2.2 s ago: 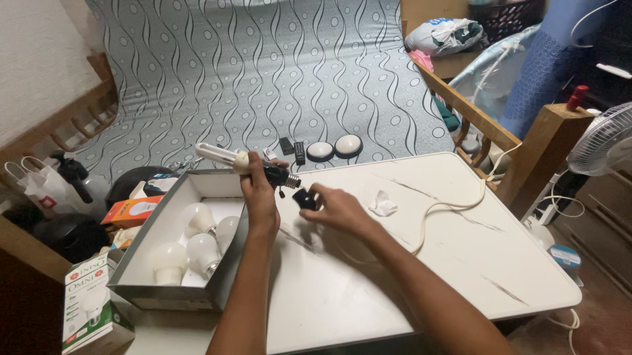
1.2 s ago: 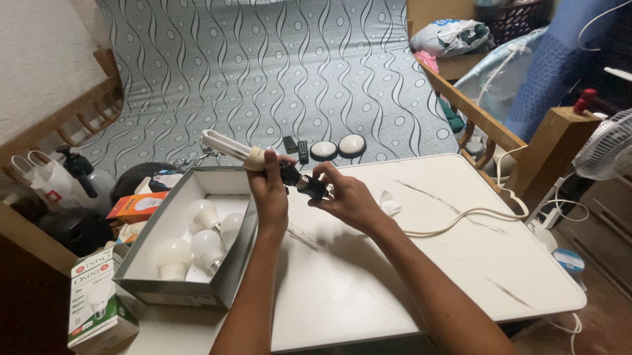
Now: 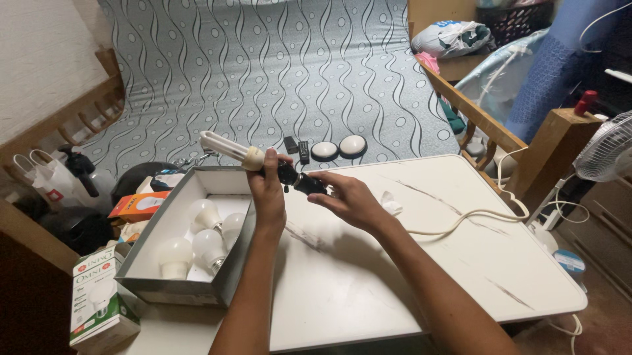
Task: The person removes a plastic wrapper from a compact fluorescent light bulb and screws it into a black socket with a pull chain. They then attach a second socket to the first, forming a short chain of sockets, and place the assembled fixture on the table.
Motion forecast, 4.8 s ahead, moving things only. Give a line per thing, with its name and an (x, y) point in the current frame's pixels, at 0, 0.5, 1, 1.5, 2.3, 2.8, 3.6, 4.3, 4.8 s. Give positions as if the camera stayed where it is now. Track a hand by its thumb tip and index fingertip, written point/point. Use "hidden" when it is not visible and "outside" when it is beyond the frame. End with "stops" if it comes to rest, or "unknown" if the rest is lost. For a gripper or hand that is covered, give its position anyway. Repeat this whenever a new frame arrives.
compact fluorescent bulb with black pull-chain socket: (254, 159) (257, 160) (257, 157) (267, 144) (276, 133) (281, 130) (277, 130) (272, 137) (281, 129)
black lamp socket with white cord: (311, 185) (315, 188) (312, 189) (317, 180) (319, 176) (321, 174) (319, 175) stops
left hand: (270, 151)/(284, 160) (274, 154)/(288, 163) (273, 156)/(282, 162) (284, 152)/(278, 148) (284, 156)/(287, 141) (299, 162)/(297, 148) (291, 155)/(286, 147) (292, 156)/(291, 144) (283, 157)/(292, 141)
right hand: (309, 200)/(310, 176) (305, 203)/(313, 181) (308, 192)/(307, 200) (312, 187)/(317, 188) (313, 180)/(314, 181) (315, 179)/(319, 140) (315, 179)/(321, 174) (312, 181)/(315, 179) (317, 177)/(319, 176)

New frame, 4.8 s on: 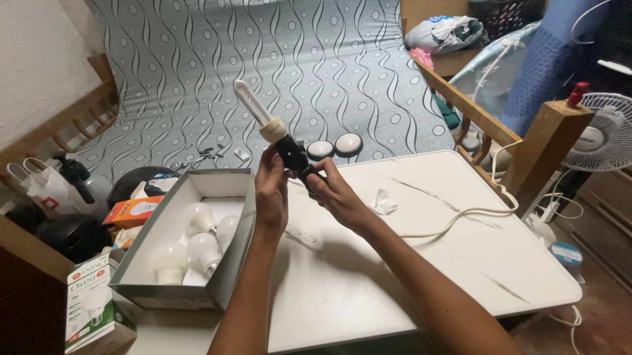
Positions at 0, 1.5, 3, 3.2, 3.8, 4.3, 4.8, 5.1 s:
compact fluorescent bulb with black pull-chain socket: (274, 130) (275, 133) (264, 153) (266, 151) (292, 156) (290, 161) (297, 173) (309, 199)
black lamp socket with white cord: (310, 176) (314, 176) (307, 188) (309, 186) (321, 210) (316, 212) (347, 183) (360, 198)
left hand: (277, 158)/(285, 142) (286, 161)/(279, 142) (290, 159)/(290, 159) (291, 161)/(289, 157) (279, 160)/(309, 154) (284, 164)/(308, 159) (249, 158)/(262, 145) (249, 157)/(267, 152)
right hand: (310, 176)/(313, 176) (307, 181)/(316, 141) (299, 198)/(311, 196) (296, 194)/(305, 203) (341, 148)/(339, 132) (330, 151)/(319, 152) (346, 196)/(347, 187) (357, 212)/(359, 207)

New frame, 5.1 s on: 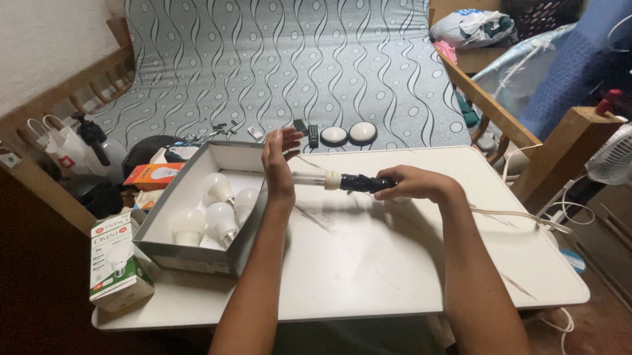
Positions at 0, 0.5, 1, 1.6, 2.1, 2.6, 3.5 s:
compact fluorescent bulb with black pull-chain socket: (333, 180) (334, 190) (338, 182) (345, 185) stops
black lamp socket with white cord: (382, 184) (380, 193) (381, 194) (392, 198) stops
left hand: (276, 134)/(293, 131) (295, 138)/(313, 144) (289, 141)/(304, 144) (277, 139)/(292, 135) (269, 164)/(303, 168) (251, 171)/(270, 219) (341, 238)/(311, 176)
right hand: (376, 199)/(378, 195) (376, 206)/(377, 199) (379, 205)/(383, 191) (382, 185)/(386, 183) (415, 134)/(401, 146) (460, 137)/(436, 183) (398, 201)/(417, 154)

